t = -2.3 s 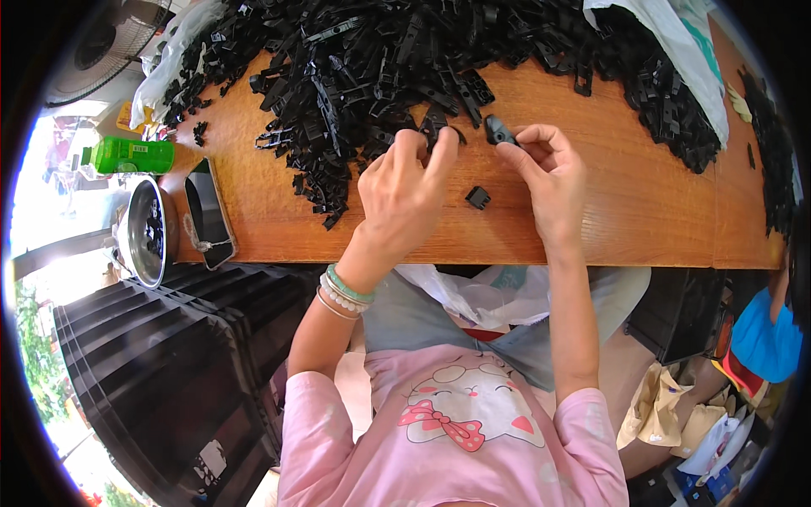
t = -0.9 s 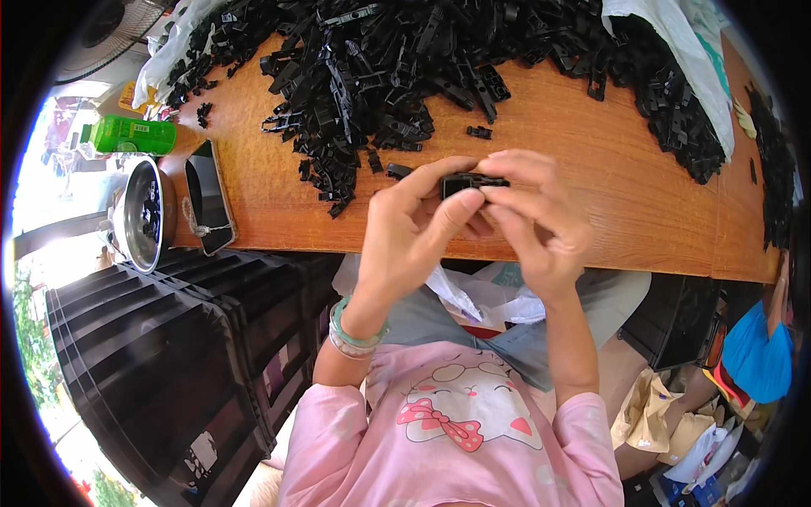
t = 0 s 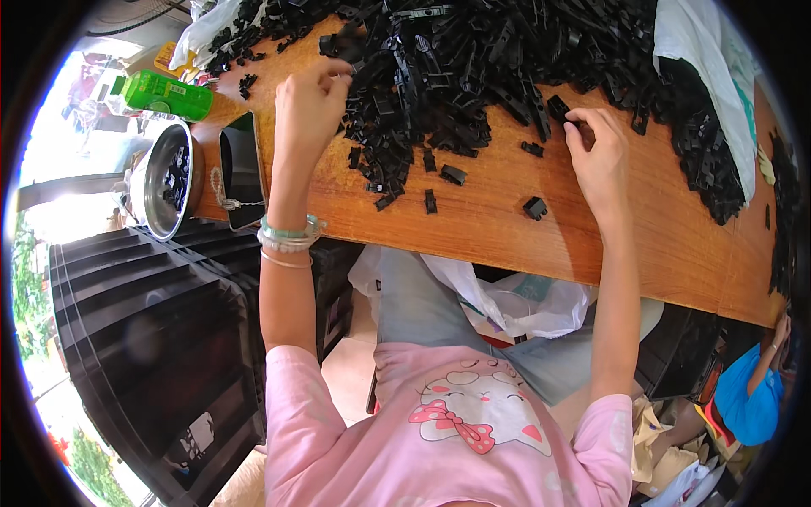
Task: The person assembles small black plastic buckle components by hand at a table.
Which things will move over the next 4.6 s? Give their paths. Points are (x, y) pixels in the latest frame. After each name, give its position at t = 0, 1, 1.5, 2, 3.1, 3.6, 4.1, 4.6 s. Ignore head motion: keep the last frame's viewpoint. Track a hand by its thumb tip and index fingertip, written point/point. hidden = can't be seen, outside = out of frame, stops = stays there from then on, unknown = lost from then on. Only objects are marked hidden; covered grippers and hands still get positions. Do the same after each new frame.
black plastic buckle shell: (559, 109) (526, 202) (519, 218) (135, 169) hidden hidden hidden hidden
black plastic buckle frame: (337, 48) (492, 206) (501, 225) hidden hidden hidden hidden hidden
black plastic buckle shell: hidden hidden hidden hidden (597, 97) (530, 196) (532, 196) hidden
black plastic buckle frame: hidden hidden hidden hidden (426, 115) (508, 195) (514, 201) hidden
left hand: (345, 75)/(337, 67) (492, 219)/(491, 188) (505, 239)/(504, 201) (140, 160)/(134, 168) (424, 127)/(417, 101) (521, 216)/(521, 186) (522, 213)/(530, 168) (325, 43)/(317, 39)
right hand: (567, 125)/(571, 116) (542, 218)/(547, 187) (521, 233)/(528, 181) (535, 212)/(529, 180) (588, 101)/(596, 82) (542, 214)/(549, 195) (534, 202)/(539, 157) (570, 106)/(574, 88)

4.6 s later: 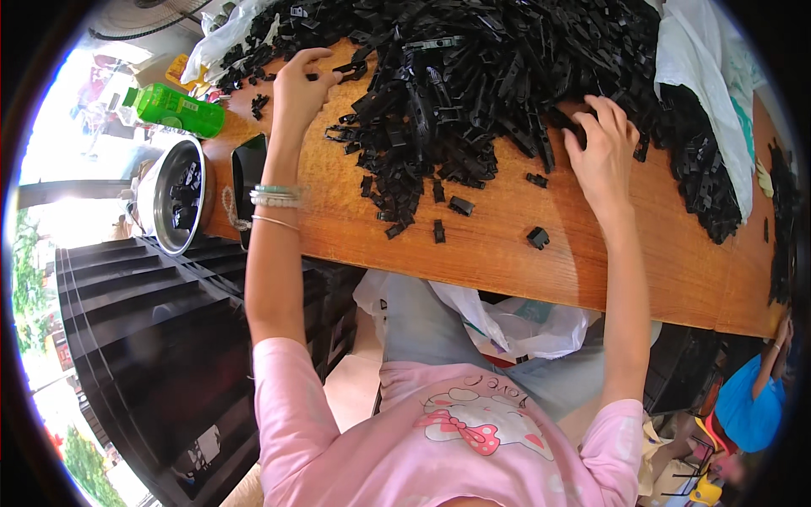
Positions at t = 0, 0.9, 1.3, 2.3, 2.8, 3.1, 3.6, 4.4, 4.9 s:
black plastic buckle frame: (350, 71) (516, 203) (519, 214) hidden hidden hidden hidden hidden hidden
black plastic buckle shell: (568, 124) (552, 210) (543, 221) (415, 234) hidden hidden hidden hidden hidden
black plastic buckle frame: hidden hidden hidden hidden hidden hidden (336, 108) (535, 207) (514, 209)
black plastic buckle shell: hidden hidden hidden hidden hidden hidden (626, 136) (551, 208) (533, 208)
left hand: (338, 65)/(330, 60) (544, 231)/(534, 198) (546, 236)/(529, 209) (408, 193)/(411, 172) (233, 120)/(229, 122) (366, 95)/(359, 99) (324, 87)/(335, 89) (549, 228)/(548, 202) (522, 212)/(528, 184)
right hand: (574, 133)/(578, 115) (560, 232)/(572, 207) (559, 242)/(571, 218) (520, 250)/(543, 182) (546, 230)/(541, 202) (581, 211)/(573, 192) (626, 144)/(627, 123) (564, 227)/(571, 216) (558, 208)/(556, 178)

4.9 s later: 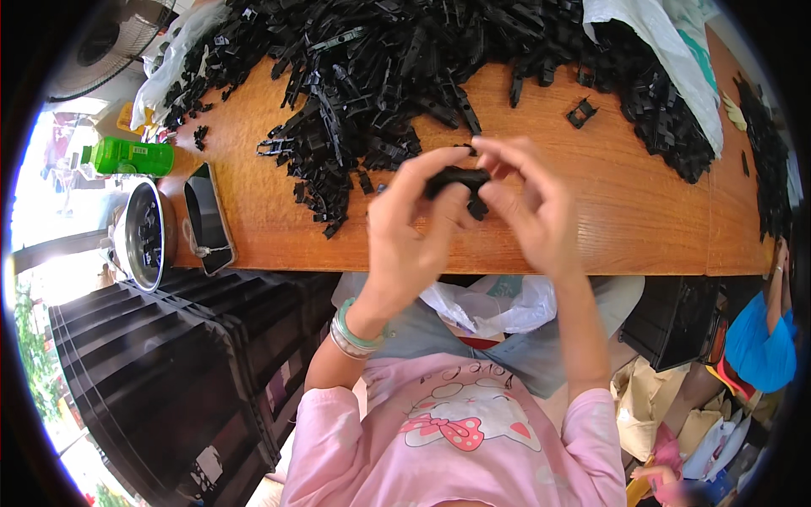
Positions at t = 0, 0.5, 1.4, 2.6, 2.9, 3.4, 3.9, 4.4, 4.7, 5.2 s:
black plastic buckle shell: hidden (561, 87) (557, 105) (441, 209) (405, 213) hidden hidden hidden hidden hidden
black plastic buckle frame: hidden hidden (312, 130) (418, 222) (385, 224) hidden hidden hidden hidden hidden
long black plastic buckle lever: hidden hidden hidden hidden hidden hidden hidden (489, 105) (520, 152) (546, 194)
left hand: (449, 185)/(449, 155) (315, 131)/(308, 145) (335, 135)/(306, 108) (443, 230)/(426, 173) (384, 221)/(373, 181) (157, 184)/(154, 182) (354, 126)/(336, 110) (343, 185)/(340, 173) (426, 218)/(430, 203) (461, 177)/(471, 165)
right hand: (492, 174)/(483, 142) (553, 87)/(558, 78) (571, 112)/(566, 97) (457, 229)/(448, 180) (434, 235)/(436, 165) (496, 205)/(483, 180) (514, 197)/(506, 183) (495, 112)/(493, 102) (537, 164)/(534, 151) (554, 203)/(555, 181)

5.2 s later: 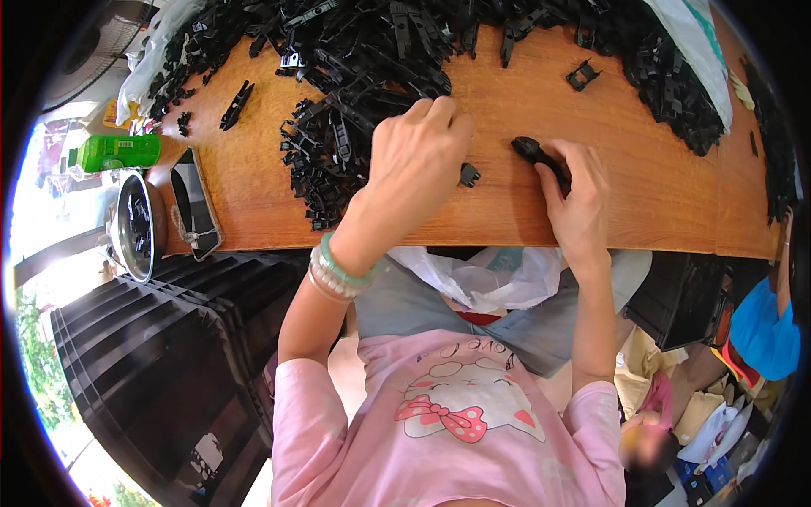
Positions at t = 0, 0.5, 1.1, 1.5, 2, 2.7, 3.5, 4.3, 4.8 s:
small square black plastic block: (469, 175) (469, 175) (477, 202) (478, 209) (473, 213) (467, 210) (457, 204) stops
long black plastic buckle lever: (540, 158) (498, 172) (512, 210) (541, 202) (508, 216) (498, 213) (479, 260) (516, 242) (491, 252)
small black plastic clip: hidden (417, 216) hidden hidden hidden (480, 212) hidden (482, 239) hidden
left hand: (446, 144)/(456, 129) (419, 224)/(416, 213) (467, 208)/(464, 192) (478, 222)/(479, 198) (470, 227)/(478, 200) (468, 229)/(473, 203) (481, 265)/(483, 266) (466, 226)/(474, 261) (505, 260)/(491, 273)
right hand: (550, 168)/(550, 144) (479, 187)/(473, 153) (492, 217)/(493, 183) (527, 207)/(531, 170) (512, 236)/(508, 202) (506, 236)/(497, 203) (498, 267)/(486, 234) (501, 268)/(523, 228) (506, 270)/(515, 236)

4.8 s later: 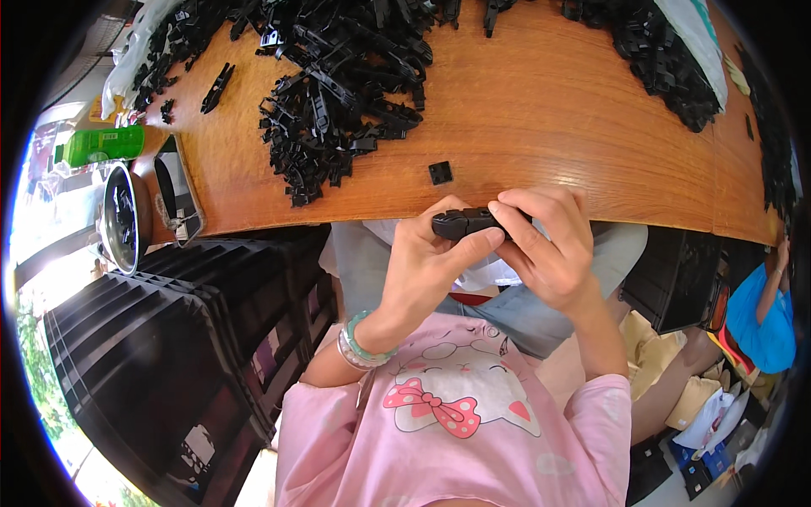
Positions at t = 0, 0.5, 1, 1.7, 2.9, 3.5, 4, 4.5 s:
long black plastic buckle lever: (479, 223) (485, 233) (497, 236) hidden hidden hidden hidden hidden
long black plastic buckle lever: hidden hidden hidden (424, 112) (544, 124) (518, 172) (479, 180) (501, 199)
small black plastic clip: hidden hidden hidden (391, 156) (416, 175) (453, 177) (461, 182) (470, 202)
left hand: (493, 231)/(480, 246) (445, 208)/(475, 231) (418, 200)/(409, 202) (390, 182)/(390, 171) (409, 185)/(415, 168) (448, 194)/(445, 167) (452, 195)/(456, 169) (456, 204)/(454, 184)
right hand: (496, 243)/(503, 204) (477, 252)/(484, 214) (496, 258)/(503, 224) (431, 124)/(431, 112) (525, 135)/(541, 118) (515, 183)/(517, 153) (496, 195)/(488, 165) (508, 214)/(497, 174)

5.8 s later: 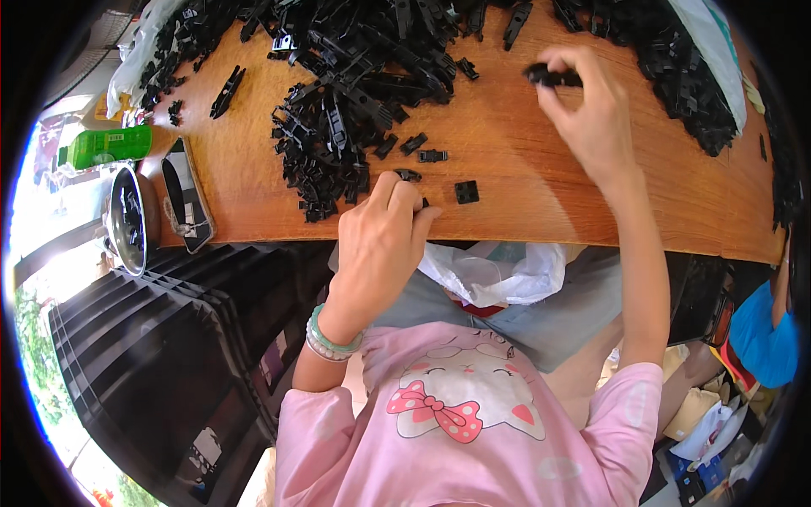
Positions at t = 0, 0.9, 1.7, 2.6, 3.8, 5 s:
long black plastic buckle lever: (554, 76) (504, 195) (507, 234) (512, 250) (625, 160) (625, 160)
small black plastic clip: (422, 203) (482, 196) (489, 236) hidden hidden hidden
left hand: (431, 213)/(413, 214) (472, 211)/(471, 186) (487, 238)/(495, 242) (495, 239)/(488, 235) (469, 205)/(470, 178) (470, 204)/(463, 191)
right hand: (543, 83)/(550, 59) (513, 212)/(511, 181) (516, 244)/(504, 203) (517, 269)/(513, 233) (512, 213)/(501, 176) (529, 219)/(521, 182)

